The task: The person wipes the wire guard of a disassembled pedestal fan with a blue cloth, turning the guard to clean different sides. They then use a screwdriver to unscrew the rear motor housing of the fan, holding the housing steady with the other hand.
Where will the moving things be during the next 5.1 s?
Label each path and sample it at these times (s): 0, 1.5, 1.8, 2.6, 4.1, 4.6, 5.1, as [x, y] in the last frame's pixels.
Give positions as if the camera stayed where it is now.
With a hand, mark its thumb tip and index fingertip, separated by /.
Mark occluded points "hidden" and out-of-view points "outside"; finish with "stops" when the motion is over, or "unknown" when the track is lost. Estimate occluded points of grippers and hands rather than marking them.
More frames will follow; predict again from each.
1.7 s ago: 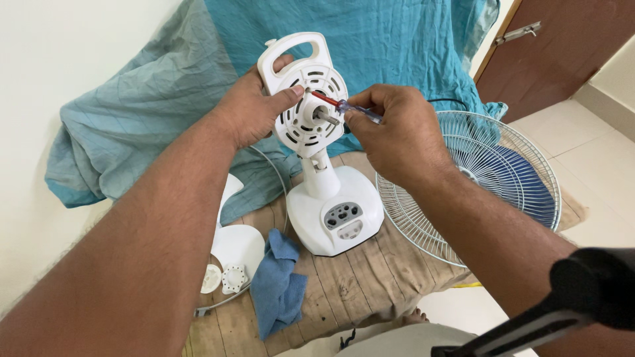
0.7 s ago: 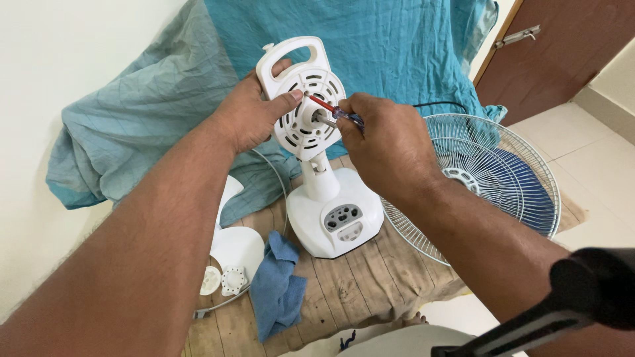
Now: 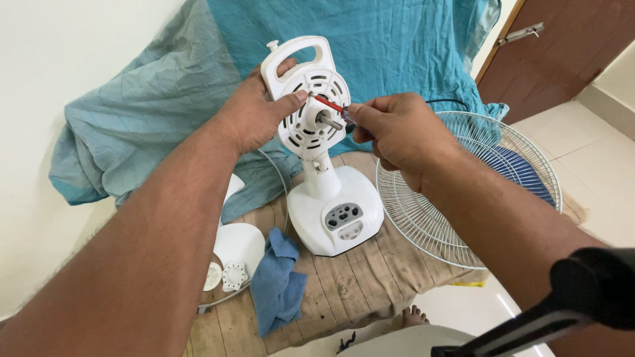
screwdriver with red shaft and clear handle: [340, 110] [341, 113] [334, 111] [337, 110] [350, 132] [349, 121] [352, 117]
left hand: [305, 95]/[292, 64] [303, 95]/[291, 64] [305, 96]/[292, 65] [307, 98]/[293, 67] [309, 110]/[299, 73] [306, 107]/[295, 71] [306, 106]/[294, 69]
right hand: [350, 110]/[350, 130] [348, 117]/[335, 118] [345, 119]/[331, 116] [354, 115]/[360, 117] [362, 131]/[353, 141] [351, 134]/[354, 113] [355, 130]/[363, 120]

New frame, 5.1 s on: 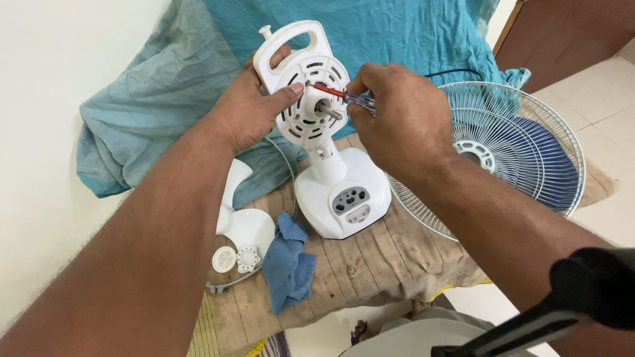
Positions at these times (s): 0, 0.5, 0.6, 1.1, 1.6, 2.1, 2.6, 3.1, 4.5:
screwdriver with red shaft and clear handle: [348, 97] [339, 93] [344, 96] [377, 117] [356, 105] [352, 100] [352, 96] [348, 88] [351, 87]
white fan body with motor housing: [319, 138] [318, 136] [319, 136] [317, 135] [315, 129] [314, 127] [313, 124] [312, 126] [307, 123]
left hand: [301, 88]/[288, 51] [302, 86]/[287, 50] [301, 85]/[286, 49] [296, 82]/[272, 46] [299, 78]/[269, 43] [298, 75]/[268, 42] [296, 71]/[265, 41] [298, 80]/[267, 41] [293, 77]/[260, 42]
right hand: [352, 111]/[360, 99] [354, 101]/[357, 97] [352, 106]/[351, 89] [382, 129]/[380, 119] [366, 111]/[354, 97] [357, 108]/[350, 89] [358, 105]/[352, 87] [359, 88]/[355, 93] [348, 94]/[363, 94]

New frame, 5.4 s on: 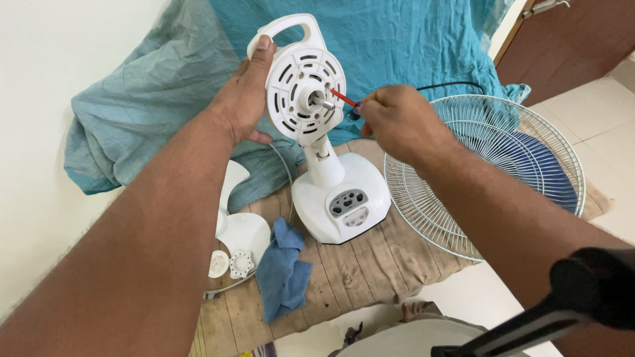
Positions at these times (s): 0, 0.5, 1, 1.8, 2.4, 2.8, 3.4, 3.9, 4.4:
screwdriver with red shaft and clear handle: [352, 103] [360, 112] [362, 113] [361, 114] [365, 112] [358, 105] [370, 125] [367, 122] [366, 115]
left hand: [266, 36]/[270, 52] [268, 41]/[269, 58] [271, 42]/[269, 56] [270, 43]/[271, 58] [272, 45]/[270, 58] [275, 47]/[274, 58] [282, 51]/[266, 57] [300, 72]/[280, 58] [297, 74]/[279, 58]
right hand: [362, 110]/[364, 118] [368, 114]/[356, 110] [371, 115]/[356, 111] [372, 114]/[357, 114] [376, 108]/[365, 116] [369, 106]/[376, 123] [377, 120]/[361, 116] [375, 120]/[368, 137] [367, 125]/[382, 124]

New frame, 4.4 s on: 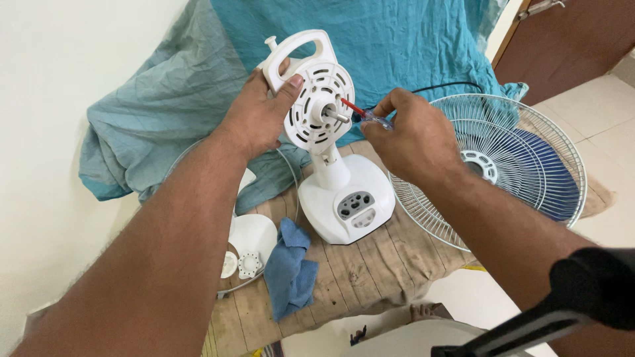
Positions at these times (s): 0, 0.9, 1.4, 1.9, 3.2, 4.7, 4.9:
screwdriver with red shaft and clear handle: [366, 115] [365, 110] [364, 106] [376, 116] [352, 174] [324, 137] [330, 136]
white fan body with motor housing: [323, 143] [325, 144] [325, 143] [324, 145] [334, 161] [313, 147] [314, 147]
left hand: [299, 78]/[282, 64] [295, 69]/[281, 66] [296, 71]/[282, 66] [296, 73]/[284, 68] [310, 106]/[267, 103] [274, 69]/[279, 102] [279, 67]/[288, 110]
right hand: [368, 125]/[382, 123] [377, 112]/[382, 128] [375, 113]/[386, 118] [379, 129]/[385, 112] [356, 188]/[345, 173] [332, 143]/[322, 136] [344, 137]/[329, 133]

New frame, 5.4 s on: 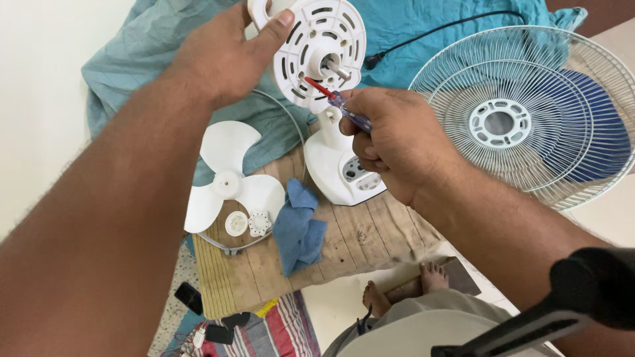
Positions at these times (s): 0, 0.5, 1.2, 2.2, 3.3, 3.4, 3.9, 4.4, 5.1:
screwdriver with red shaft and clear handle: [336, 99] [336, 117] [339, 124] [339, 113] stops
white fan body with motor housing: [326, 106] [329, 116] [328, 119] [329, 115] [325, 110] stops
left hand: [291, 14]/[275, 17] [315, 24]/[302, 23] [317, 18]/outside [316, 13]/outside [307, 4]/outside [308, 4]/outside [304, 8]/[259, 1] [303, 8]/outside [303, 4]/[279, 1]
right hand: [349, 98]/[347, 114] [350, 124]/[343, 125] [340, 138]/[349, 124] [347, 115]/[353, 139] [336, 139]/[337, 108] [335, 143]/[337, 108] [342, 144]/[339, 105] stops

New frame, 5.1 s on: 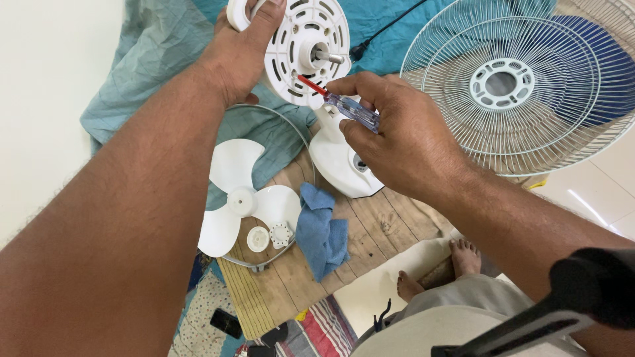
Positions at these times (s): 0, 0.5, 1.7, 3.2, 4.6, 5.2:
screwdriver with red shaft and clear handle: [335, 100] [332, 97] [337, 89] [333, 82] [342, 79] [337, 81]
left hand: outside/[255, 5] outside/[258, 4] outside outside outside/[221, 6] outside/[232, 0]
right hand: [348, 124]/[337, 91] [345, 119]/[333, 85] [350, 111]/[337, 79] [341, 94]/[348, 81] [370, 70]/[348, 76] [337, 99]/[338, 74]

